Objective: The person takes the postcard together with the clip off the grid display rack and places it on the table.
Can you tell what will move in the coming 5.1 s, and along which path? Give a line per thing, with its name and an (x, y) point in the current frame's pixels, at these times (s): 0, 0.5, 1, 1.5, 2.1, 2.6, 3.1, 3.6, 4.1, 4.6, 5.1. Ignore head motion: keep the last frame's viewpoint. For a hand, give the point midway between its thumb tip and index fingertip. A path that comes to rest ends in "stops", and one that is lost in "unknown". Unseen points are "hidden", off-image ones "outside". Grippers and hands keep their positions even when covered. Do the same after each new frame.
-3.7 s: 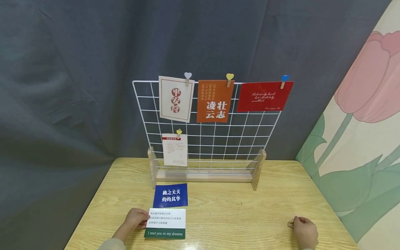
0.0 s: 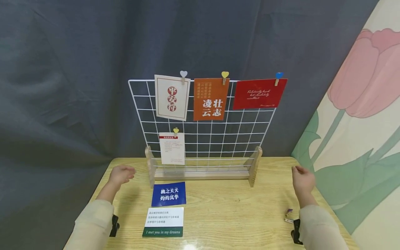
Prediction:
left hand: (138, 171) (135, 163) (134, 153) (133, 143) (134, 133) (135, 122) (138, 114) (145, 108) (151, 105) (155, 104) (156, 103)
right hand: (300, 167) (303, 156) (305, 146) (301, 136) (294, 125) (289, 115) (280, 106) (267, 97) (259, 86) (244, 77) (226, 73)

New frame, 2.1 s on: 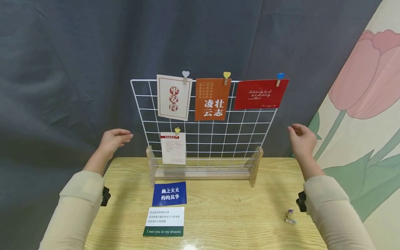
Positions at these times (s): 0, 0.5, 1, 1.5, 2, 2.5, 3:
left hand: (135, 133) (137, 122) (140, 114) (147, 108) (153, 105) (156, 103) (158, 102)
right hand: (295, 125) (290, 115) (281, 106) (269, 98) (261, 86) (246, 77) (228, 73)

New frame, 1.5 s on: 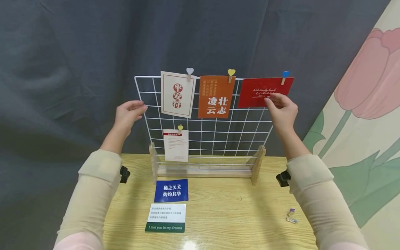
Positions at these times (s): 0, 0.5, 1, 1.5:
left hand: (150, 105) (156, 102) (160, 100) (161, 100)
right hand: (273, 96) (265, 85) (250, 75) (232, 71)

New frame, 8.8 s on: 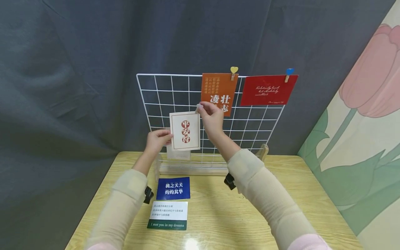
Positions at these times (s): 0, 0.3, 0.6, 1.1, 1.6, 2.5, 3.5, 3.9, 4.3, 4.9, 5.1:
white postcard with red seal characters: (186, 131) (187, 133) (190, 138) (192, 146) (194, 153) (197, 167) (198, 174) (198, 179) (201, 182) (202, 185) (202, 186)
white heart wooden clip: (198, 108) (198, 114) (200, 122) (203, 132) (205, 140) (213, 151) (224, 165) (228, 171) (233, 177) (252, 192) (260, 197)
left hand: (176, 133) (178, 136) (181, 141) (185, 149) (187, 157) (191, 169) (193, 176) (193, 180) (196, 184) (197, 186) (197, 187)
right hand: (203, 104) (203, 111) (205, 119) (207, 130) (210, 137) (218, 151) (229, 165) (234, 171) (238, 175) (258, 191) (265, 196)

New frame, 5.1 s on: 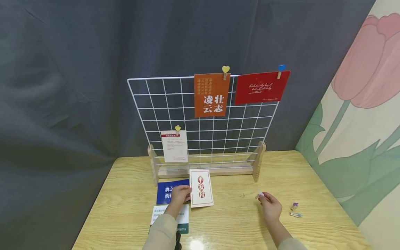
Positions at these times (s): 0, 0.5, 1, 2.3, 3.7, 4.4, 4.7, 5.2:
white heart wooden clip: (260, 195) (268, 201) (279, 207) (286, 211) stops
left hand: (196, 189) (196, 189) (197, 190) (195, 192) (176, 187) (171, 179) (169, 175) (168, 167)
right hand: (265, 193) (275, 200) (286, 208) (300, 217) (301, 211) (283, 189) (276, 182) (259, 169)

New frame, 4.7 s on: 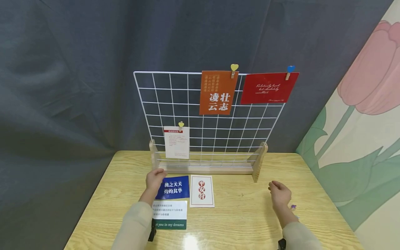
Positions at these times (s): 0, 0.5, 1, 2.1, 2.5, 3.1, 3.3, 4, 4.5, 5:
left hand: (169, 172) (168, 164) (167, 159) (169, 151) (171, 148) (171, 145) stops
right hand: (276, 183) (260, 169) (246, 158) (230, 140) (224, 134) (215, 130) (210, 129) (195, 126) (188, 126) (186, 124)

